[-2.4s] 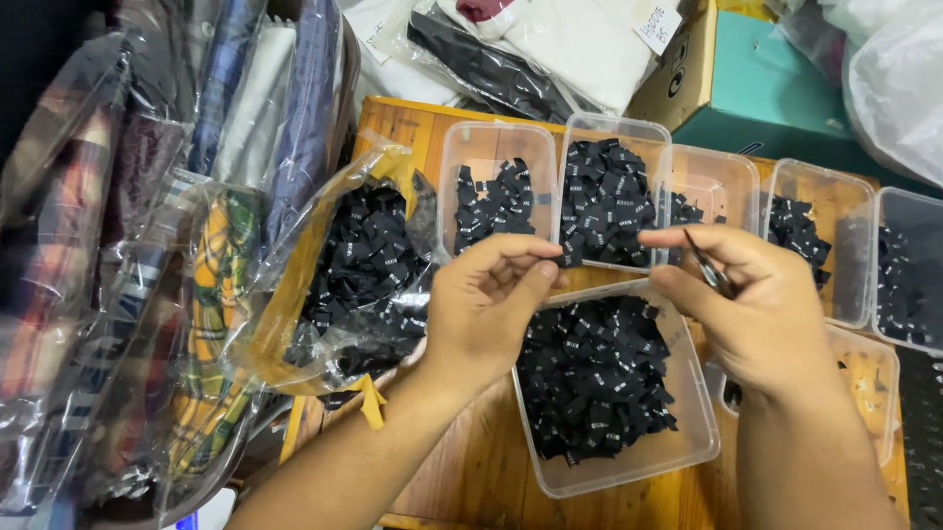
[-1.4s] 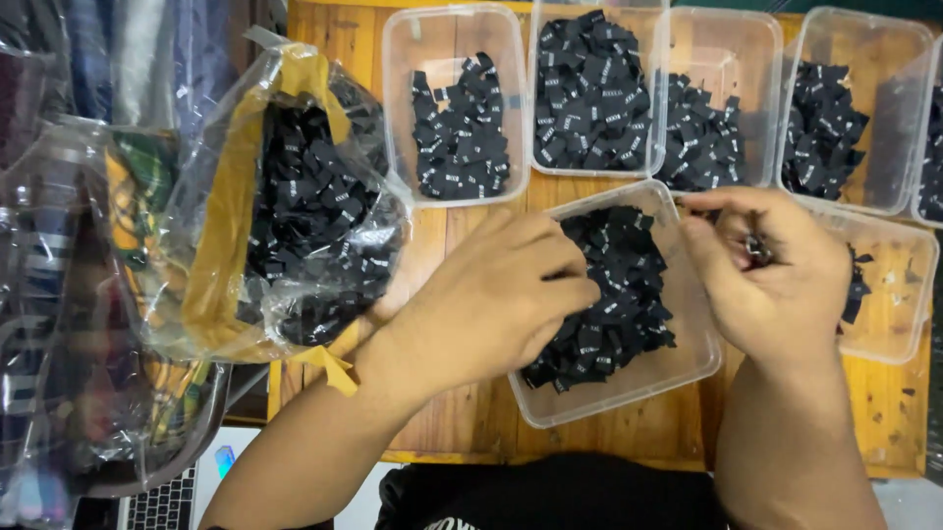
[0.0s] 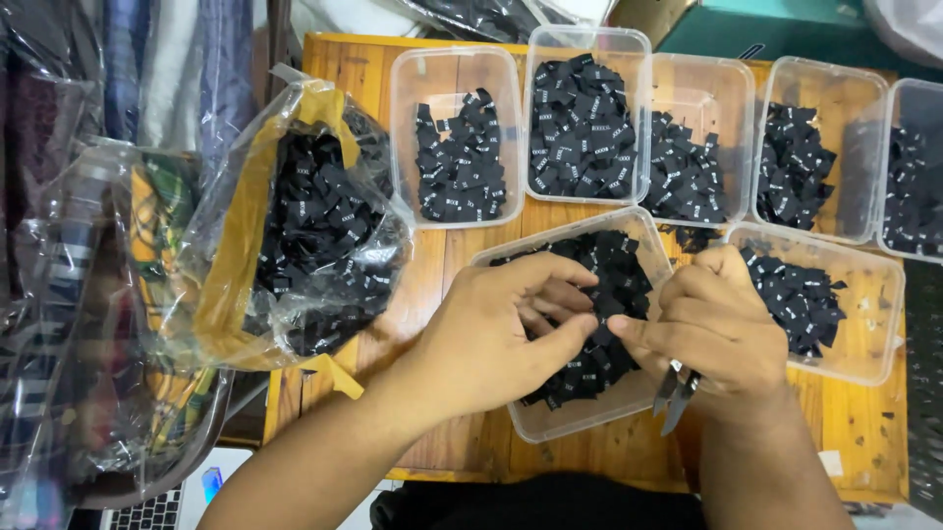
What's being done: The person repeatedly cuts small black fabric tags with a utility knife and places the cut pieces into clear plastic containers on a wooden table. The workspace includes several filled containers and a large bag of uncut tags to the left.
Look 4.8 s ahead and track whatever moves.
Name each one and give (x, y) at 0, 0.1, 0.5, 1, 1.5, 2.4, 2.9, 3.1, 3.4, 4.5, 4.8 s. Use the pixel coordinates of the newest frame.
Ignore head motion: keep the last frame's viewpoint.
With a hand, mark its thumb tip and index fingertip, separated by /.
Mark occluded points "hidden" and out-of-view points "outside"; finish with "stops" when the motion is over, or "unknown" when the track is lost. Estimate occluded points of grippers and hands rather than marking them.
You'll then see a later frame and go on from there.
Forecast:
small metal thread snips: (676, 395) (677, 395) (678, 395) (707, 347) (693, 333) (653, 311) (650, 318) (646, 318) (638, 319) stops
small black fabric tag: (598, 319) (600, 322) (595, 318) (595, 317) (608, 318) (588, 284) (585, 284) (582, 284) (577, 286) (574, 288) (583, 305)
left hand: (590, 325)/(596, 289) (596, 338)/(598, 294) (591, 332)/(601, 277) (586, 328)/(596, 247) (601, 337)/(608, 275) (582, 292)/(584, 288) (581, 294)/(581, 279) (576, 292)/(577, 280) (573, 295)/(574, 283) (572, 293)/(571, 289) (580, 314)/(575, 311)
right hand: (610, 315)/(626, 336) (611, 317)/(620, 331) (610, 319)/(614, 330) (643, 294)/(626, 282) (622, 319)/(624, 318) (636, 322)/(633, 290) (638, 321)/(643, 300) (630, 325)/(646, 302) (620, 331)/(639, 301) (619, 323)/(637, 306) (621, 334)/(635, 307)

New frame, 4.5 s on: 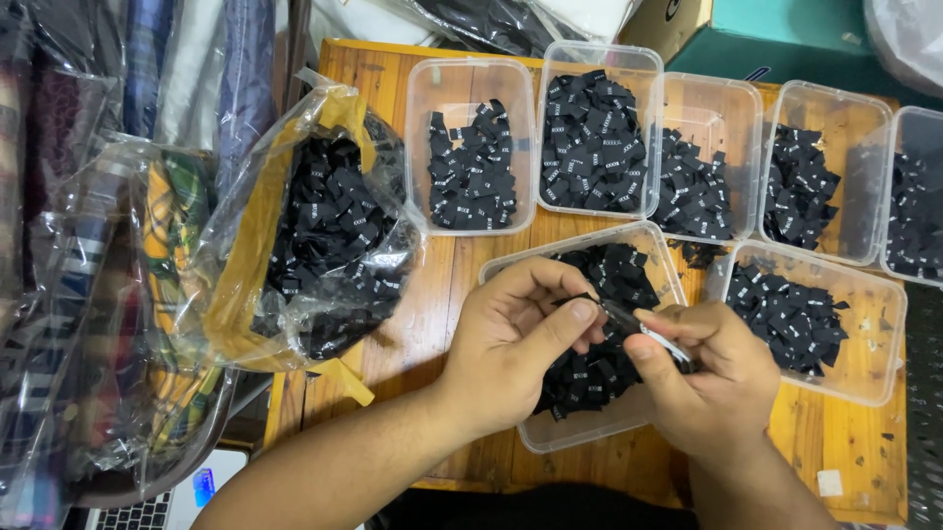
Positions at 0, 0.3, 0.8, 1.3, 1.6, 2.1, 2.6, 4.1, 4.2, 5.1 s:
small metal thread snips: (650, 334) (649, 338) (645, 342) (647, 343) (676, 325) (669, 318) (661, 309) (637, 326) (637, 329) (641, 336)
small black fabric tag: (594, 302) (603, 318) (599, 321) (602, 322) (603, 310) (623, 336) (620, 312) (597, 298) (598, 299) (602, 308)
left hand: (592, 306)/(590, 303) (599, 327)/(595, 324) (593, 327)/(587, 324) (596, 327)/(592, 324) (608, 324)/(592, 295) (626, 347)/(635, 325) (610, 325)/(602, 315) (591, 301)/(594, 297) (591, 303)/(595, 298) (593, 312)/(598, 304)
right hand: (632, 337)/(650, 321) (634, 349)/(648, 322) (632, 356)/(647, 330) (635, 356)/(651, 336) (665, 334)/(674, 313) (635, 334)/(637, 336) (641, 328)/(625, 298) (641, 340)/(640, 313) (637, 344)/(639, 317) (636, 352)/(646, 328)

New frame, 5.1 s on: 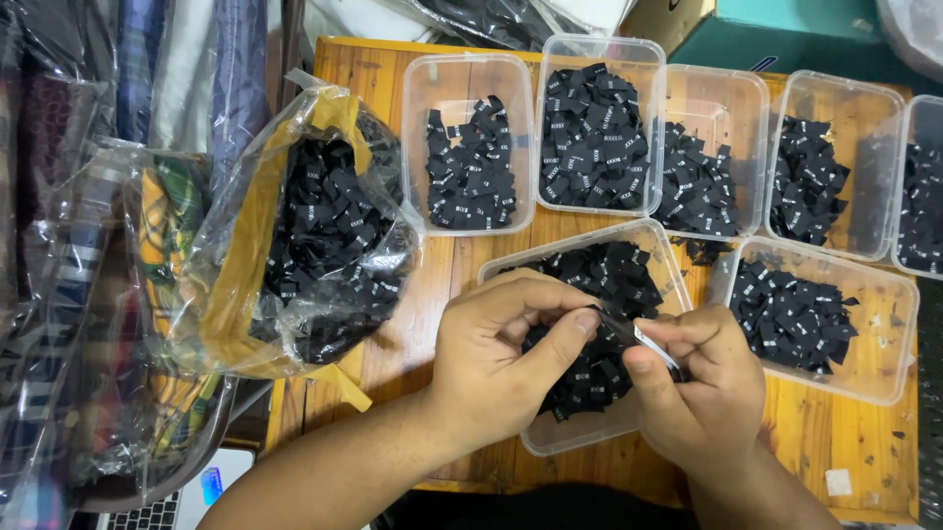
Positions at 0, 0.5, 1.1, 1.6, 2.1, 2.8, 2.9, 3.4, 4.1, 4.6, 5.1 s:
left hand: (590, 315)/(594, 307) (587, 314)/(590, 310) (587, 318)/(589, 314) (594, 325)/(596, 316) (598, 330)/(600, 322) (598, 328)/(602, 323) stops

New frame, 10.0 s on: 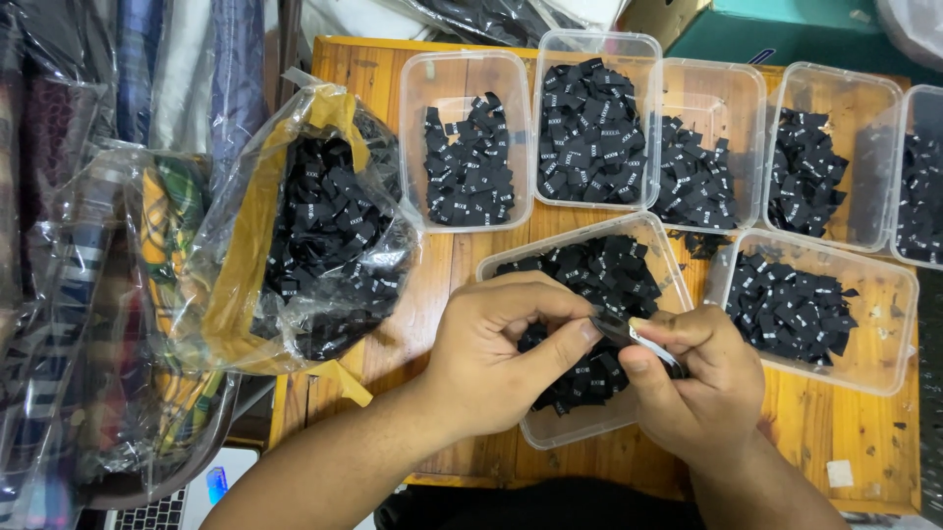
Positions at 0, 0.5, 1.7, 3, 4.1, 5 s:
small metal thread snips: (637, 337) (637, 338) (632, 326) (665, 295) (691, 295) (695, 304)
small black fabric tag: (598, 321) (600, 322) (594, 308) (506, 199) hidden hidden
left hand: (598, 325)/(598, 325) (599, 328)/(600, 329) (592, 316)/(595, 312) (495, 209)/(506, 190) (558, 314)/(545, 324) (571, 299)/(583, 290)
right hand: (631, 352)/(644, 327) (629, 354)/(644, 329) (634, 337)/(642, 326) (694, 330)/(691, 324) (664, 306)/(696, 286) (673, 311)/(698, 290)

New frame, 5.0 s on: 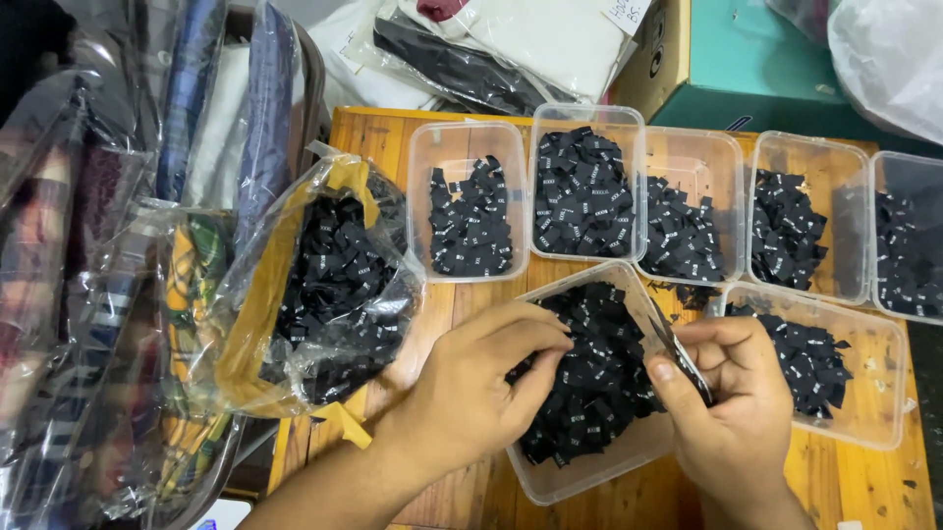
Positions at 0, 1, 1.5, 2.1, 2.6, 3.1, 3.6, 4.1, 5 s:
small metal thread snips: (679, 355) (635, 378) (628, 378) (624, 384) (620, 380) (619, 381) (617, 380) (616, 381) (623, 380)
left hand: (557, 349)/(568, 341) (558, 350)/(564, 336) (565, 355)/(559, 335) (556, 356)/(546, 346) (555, 353)/(542, 312) (559, 354)/(543, 317) (557, 354)/(541, 321) stops
right hand: (659, 361)/(681, 341) (630, 386)/(621, 364) (624, 388)/(621, 366) (615, 396)/(618, 373) (610, 394)/(614, 370) (610, 393)/(614, 370) (610, 394)/(612, 369) (609, 393)/(608, 372) (620, 394)/(619, 374)

